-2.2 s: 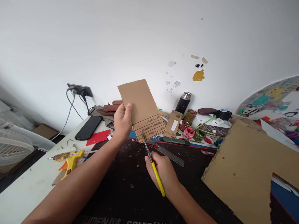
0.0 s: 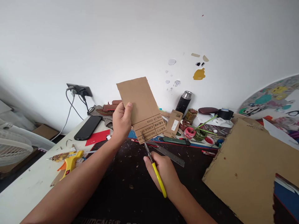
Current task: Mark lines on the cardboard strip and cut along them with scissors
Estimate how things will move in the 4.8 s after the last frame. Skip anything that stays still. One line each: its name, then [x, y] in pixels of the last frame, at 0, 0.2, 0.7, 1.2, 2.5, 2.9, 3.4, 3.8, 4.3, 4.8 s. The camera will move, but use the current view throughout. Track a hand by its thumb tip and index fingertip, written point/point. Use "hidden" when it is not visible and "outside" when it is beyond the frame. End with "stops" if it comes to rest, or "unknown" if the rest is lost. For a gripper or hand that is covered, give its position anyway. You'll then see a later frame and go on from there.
right hand: [136, 156]/[143, 166] [136, 157]/[142, 166] [137, 157]/[140, 165] [132, 160]/[135, 165] [130, 161]/[135, 166] [132, 158]/[137, 165] [133, 158]/[138, 165] [135, 158]/[139, 166] [136, 158]/[138, 165] [131, 161]/[135, 166]

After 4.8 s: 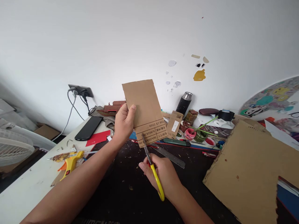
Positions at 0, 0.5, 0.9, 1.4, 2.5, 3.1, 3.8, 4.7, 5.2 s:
scissors with yellow and red handles: [152, 166] [151, 166] [151, 167] [151, 167] [150, 164] [148, 157] [149, 160] [151, 160] [152, 160]
right hand: [131, 162]/[135, 167] [125, 168]/[132, 165] [123, 170]/[131, 164] [121, 177]/[130, 163] [120, 176]/[130, 162] [121, 168]/[131, 157] [121, 178]/[131, 157] [125, 161]/[131, 158] [128, 157]/[134, 161]

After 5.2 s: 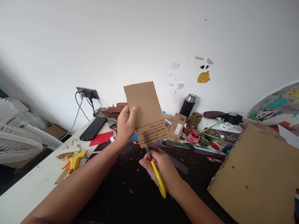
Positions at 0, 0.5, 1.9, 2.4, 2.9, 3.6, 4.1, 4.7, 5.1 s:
right hand: [129, 159]/[135, 164] [132, 156]/[137, 162] [136, 156]/[138, 163] [128, 163]/[134, 163] [129, 161]/[134, 164] [130, 162]/[135, 165] [133, 158]/[137, 164] [136, 157]/[138, 165] [136, 157]/[139, 165]

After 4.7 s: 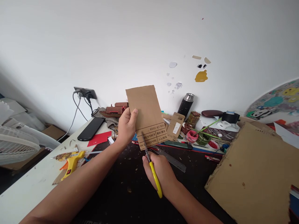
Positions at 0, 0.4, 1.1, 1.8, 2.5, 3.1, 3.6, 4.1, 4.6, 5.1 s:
right hand: [134, 157]/[137, 164] [134, 156]/[137, 164] [124, 169]/[131, 162] [121, 185]/[129, 159] [124, 165]/[129, 159] [126, 164]/[130, 159] [126, 159]/[130, 160] [131, 156]/[136, 161] [136, 155]/[137, 161] [136, 156]/[137, 162]

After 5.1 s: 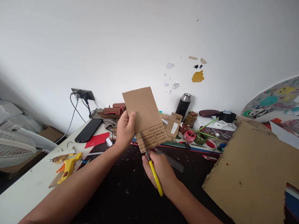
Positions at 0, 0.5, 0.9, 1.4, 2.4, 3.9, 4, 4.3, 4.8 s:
rectangular cardboard piece with black print: [144, 118] [145, 118] [144, 118] [144, 118] [144, 118] [141, 112] [138, 111] [140, 113] [144, 116]
left hand: [127, 111]/[128, 114] [126, 111]/[128, 113] [127, 111]/[128, 112] [126, 110]/[128, 111] [126, 110]/[128, 111] [121, 107]/[124, 108] [119, 106]/[122, 107] [121, 107]/[124, 108] [125, 109]/[127, 111]
right hand: [134, 156]/[135, 163] [134, 156]/[134, 162] [132, 158]/[133, 163] [122, 170]/[130, 161] [120, 183]/[128, 157] [123, 164]/[129, 160] stops

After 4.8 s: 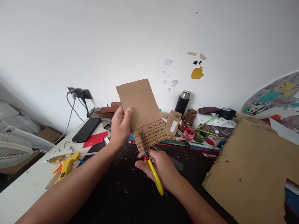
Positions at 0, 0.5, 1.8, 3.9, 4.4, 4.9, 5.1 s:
rectangular cardboard piece with black print: [142, 114] [142, 114] [144, 117] [150, 112] [149, 110] [150, 112] [151, 112]
scissors with yellow and red handles: [150, 162] [150, 161] [150, 162] [153, 158] stops
right hand: [122, 163]/[128, 158] [125, 160]/[134, 163] [133, 155]/[132, 159] [136, 150]/[139, 158] [136, 151]/[138, 159] [136, 150]/[139, 157] [137, 149]/[139, 156]

